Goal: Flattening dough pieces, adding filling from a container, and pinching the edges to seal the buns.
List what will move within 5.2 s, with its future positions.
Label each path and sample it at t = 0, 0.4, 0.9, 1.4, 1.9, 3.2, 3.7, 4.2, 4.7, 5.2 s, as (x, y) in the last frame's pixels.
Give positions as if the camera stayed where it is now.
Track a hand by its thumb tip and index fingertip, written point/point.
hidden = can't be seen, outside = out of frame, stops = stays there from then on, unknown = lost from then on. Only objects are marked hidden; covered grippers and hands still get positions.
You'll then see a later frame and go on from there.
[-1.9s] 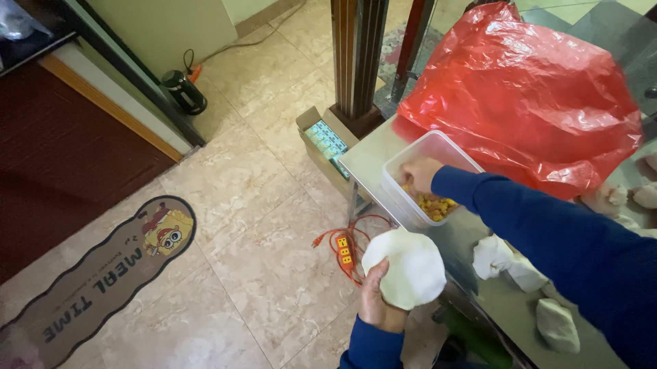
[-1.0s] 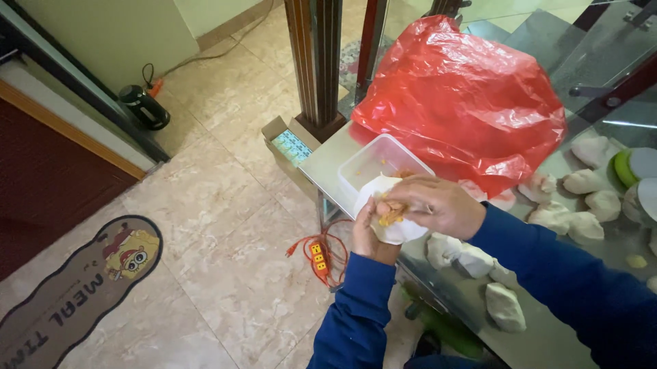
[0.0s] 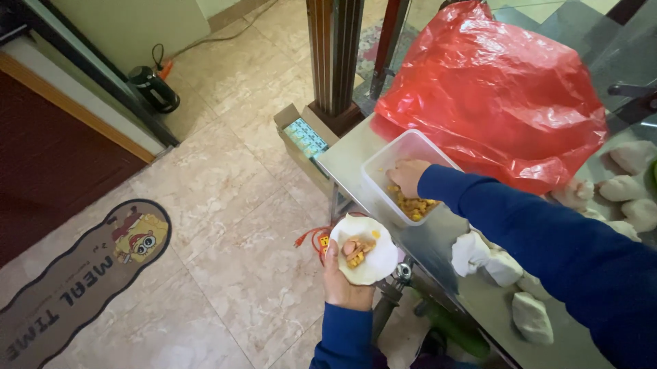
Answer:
white dough wrapper (bun): (363, 250) (375, 244) (388, 224) (398, 218) (391, 219) (401, 224) (374, 245) (375, 241) (380, 236) (397, 225)
left hand: (333, 241)/(348, 222) (339, 228)/(359, 223) (356, 207)/(383, 203) (389, 200)/(399, 193) (398, 214)/(393, 217) (361, 208)/(389, 194) (333, 230)/(357, 218) (338, 222)/(361, 211) (342, 220)/(368, 209) (358, 202)/(386, 191)
right hand: (401, 185)/(392, 178) (398, 180)/(394, 177) (420, 169)/(413, 155) (410, 209)/(392, 193) (405, 192)/(397, 178) (463, 203)/(459, 166) (417, 182)/(416, 177) (420, 179)/(422, 175) (420, 184)/(420, 180) (406, 210)/(402, 197)

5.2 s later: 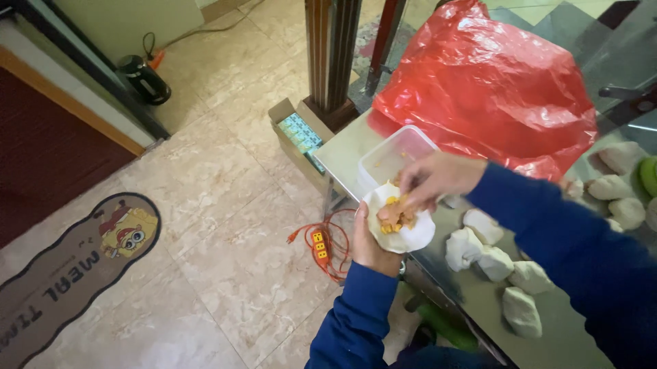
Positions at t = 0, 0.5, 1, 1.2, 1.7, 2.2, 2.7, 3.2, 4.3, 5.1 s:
white dough wrapper (bun): (399, 218) (405, 223) (434, 238) (504, 257) (558, 294) (573, 285) (575, 285) (559, 294) (551, 309) (532, 307)
small pale yellow cheese cube: (656, 271) (656, 271) (656, 271) (656, 271) (655, 274) (653, 278) (587, 291) (569, 299) (560, 309) (534, 305)
left hand: (360, 195)/(388, 185) (404, 207)/(403, 199) (429, 227)/(438, 212) (490, 232)/(504, 227) (538, 259)/(555, 260) (556, 247)/(577, 253) (579, 276)/(585, 270) (564, 273)/(568, 271) (538, 254)/(565, 273) (534, 284)/(534, 276)
right hand: (408, 203)/(404, 191) (418, 211)/(403, 197) (523, 238)/(523, 225) outside (636, 274)/(633, 271) (653, 284)/outside (652, 276)/(650, 261) (590, 275)/(597, 273) (568, 284)/(574, 287) (547, 302)/(552, 301)

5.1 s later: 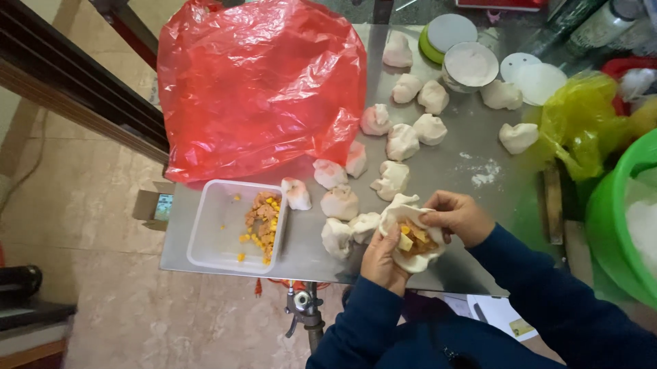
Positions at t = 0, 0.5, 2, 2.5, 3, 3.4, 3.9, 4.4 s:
white dough wrapper (bun): (412, 237) (406, 238) (410, 256) (410, 247) (397, 235) (397, 244) (401, 254) (409, 262)
left hand: (396, 224)/(397, 211) (402, 234)/(393, 213) (403, 248)/(400, 231) (396, 232)/(390, 215) (393, 230)/(376, 215) (385, 236)/(374, 227) (398, 244)/(392, 235) (398, 239)/(405, 248)
right hand: (421, 220)/(424, 216) (416, 220)/(418, 216) (407, 235)/(407, 226) (415, 220)/(419, 218) (408, 224)/(412, 221) (407, 230)/(412, 227) (402, 234)/(408, 232) (402, 237)/(416, 233)

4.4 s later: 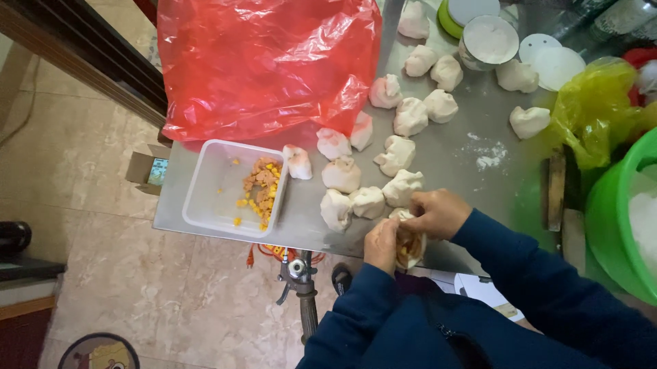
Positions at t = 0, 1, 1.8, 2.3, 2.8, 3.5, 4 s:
white dough wrapper (bun): (408, 242) (404, 221) (402, 217) (399, 219) (402, 216) (407, 228) (411, 233)
left hand: (399, 218)/(405, 228) (418, 230)/(386, 199) (415, 222)/(395, 202) (409, 224)/(394, 202) (400, 216)/(391, 200) (406, 226)/(405, 222) (410, 237)/(412, 226)
right hand: (403, 216)/(417, 214) (412, 211)/(421, 213) (414, 215)/(421, 217) (409, 217)/(418, 218) (410, 221)/(416, 221) (422, 218)/(424, 219) (418, 227)/(424, 221)

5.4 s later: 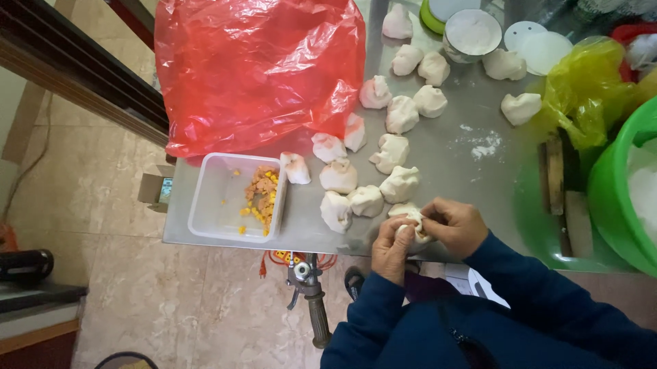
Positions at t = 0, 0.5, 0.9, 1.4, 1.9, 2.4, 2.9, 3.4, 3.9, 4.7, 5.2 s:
white dough wrapper (bun): (410, 230) (407, 228) (402, 223) (412, 219) (417, 217) (414, 213) (412, 216) (401, 207) (414, 204) (411, 211) (418, 209)
left hand: (405, 225)/(406, 222) (394, 221)/(405, 228) (403, 226)/(381, 202) (410, 215)/(410, 198) (407, 202)/(412, 199) (414, 210)/(398, 187) (400, 214)/(373, 179) (387, 203)/(392, 181) (405, 199)/(402, 176) (403, 206)/(400, 183) (412, 204)/(407, 184)
right hand: (422, 218)/(422, 219) (407, 238)/(413, 224) (410, 220)/(415, 219) (415, 221)/(413, 217) (427, 227)/(416, 215) (422, 217)/(426, 181) (414, 216)/(413, 210) (433, 206)/(420, 184) (419, 199)/(418, 206) (429, 222)/(423, 204) (427, 207)/(428, 205)

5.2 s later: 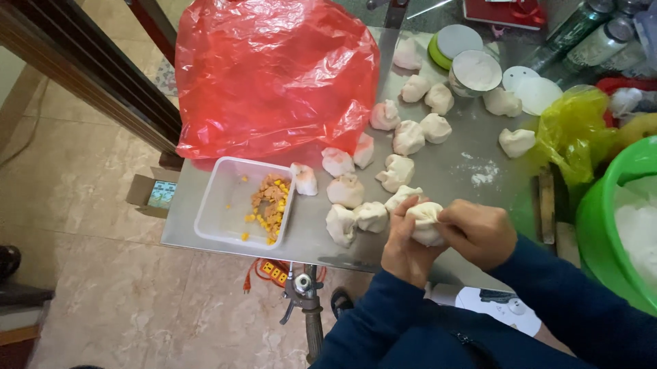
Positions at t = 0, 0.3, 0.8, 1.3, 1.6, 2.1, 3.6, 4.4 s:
white dough wrapper (bun): (426, 223) (418, 211) (421, 210) (421, 211) (419, 209) (422, 216) (428, 213) (428, 214)
left hand: (420, 219)/(415, 200) (407, 210)/(403, 192) (406, 209)/(404, 188) (408, 211)/(398, 183) (409, 209)/(400, 186) (414, 212)/(409, 189) (416, 203)/(422, 183) (421, 213)/(423, 189)
right hand: (436, 222)/(437, 221) (453, 220)/(455, 187) (439, 213)/(434, 200) (441, 212)/(443, 210) (448, 222)/(447, 188) (441, 214)/(428, 206) (443, 224)/(440, 192) (441, 221)/(439, 201)

